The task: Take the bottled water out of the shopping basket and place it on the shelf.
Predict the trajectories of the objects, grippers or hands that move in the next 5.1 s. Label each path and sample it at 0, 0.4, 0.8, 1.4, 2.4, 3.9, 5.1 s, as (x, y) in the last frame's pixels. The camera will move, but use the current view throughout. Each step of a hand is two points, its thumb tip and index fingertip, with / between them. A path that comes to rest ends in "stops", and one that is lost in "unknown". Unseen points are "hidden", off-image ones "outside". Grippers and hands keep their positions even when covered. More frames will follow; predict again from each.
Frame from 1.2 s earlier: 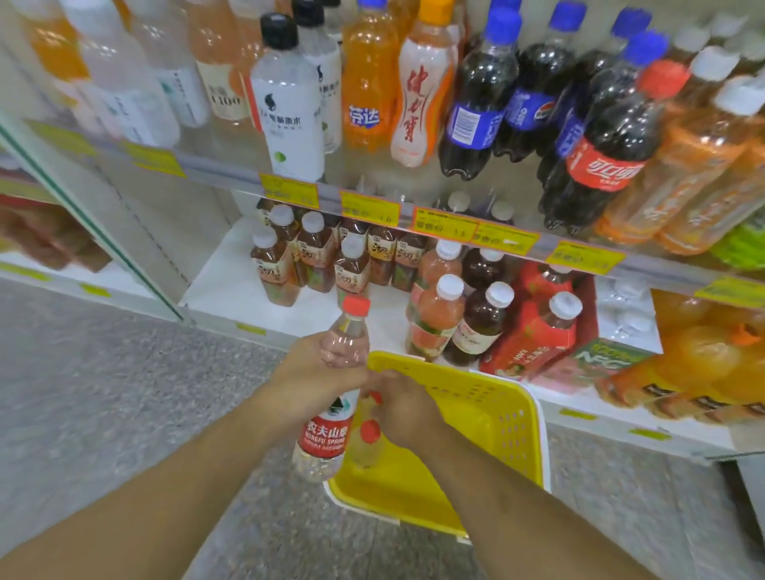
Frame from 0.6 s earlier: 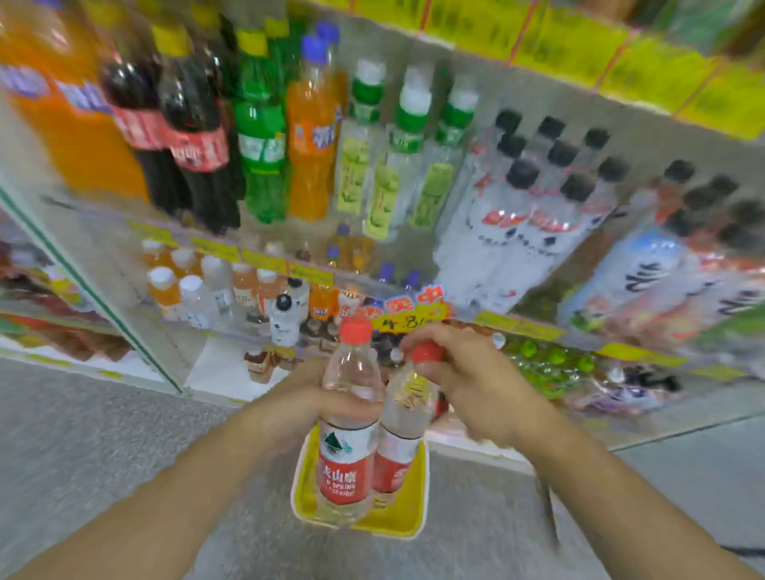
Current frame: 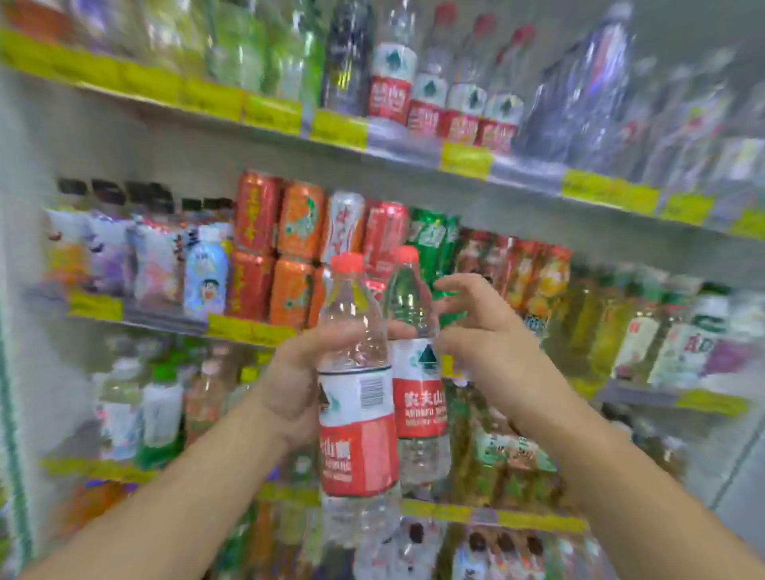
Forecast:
red-capped Nongfu Spring water bottle: (356, 404) (405, 190) (383, 46) (366, 80) (530, 28) (486, 80) (486, 80)
red-capped Nongfu Spring water bottle: (416, 368) (470, 157) (491, 13) (437, 68) (444, 70) stops
left hand: (381, 346)/(417, 345) (459, 78)/(472, 129) outside outside/(412, 24) outside/(455, 30) (436, 119)/(438, 110) outside
right hand: (432, 338)/(425, 294) (433, 165)/(466, 128) (475, 9)/outside (415, 82)/(459, 70) (498, 59)/(534, 44) (495, 106)/(506, 104) outside

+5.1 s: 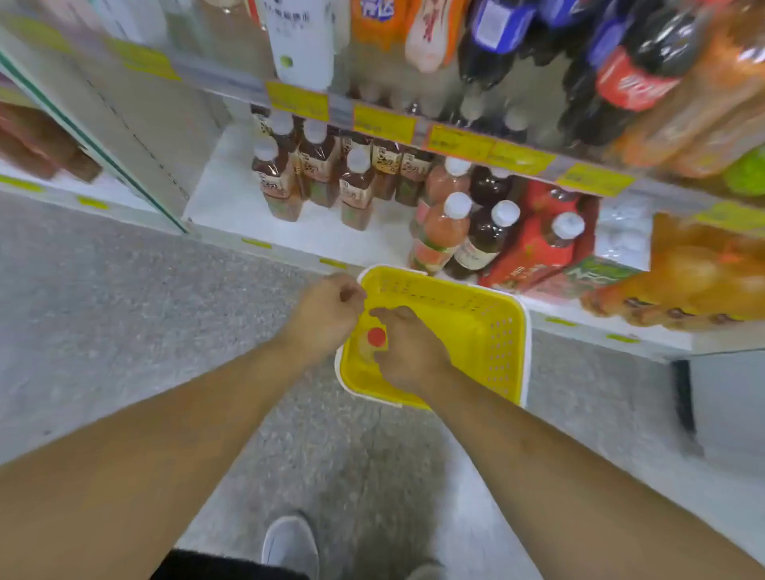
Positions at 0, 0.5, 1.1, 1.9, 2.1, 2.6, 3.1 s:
red-capped Nongfu Spring water bottle: (372, 344) (426, 316) hidden hidden hidden hidden hidden
left hand: (363, 296)/(366, 304) (423, 335)/(439, 293) unknown
right hand: (374, 357)/(370, 316) (446, 286)/(448, 279) unknown

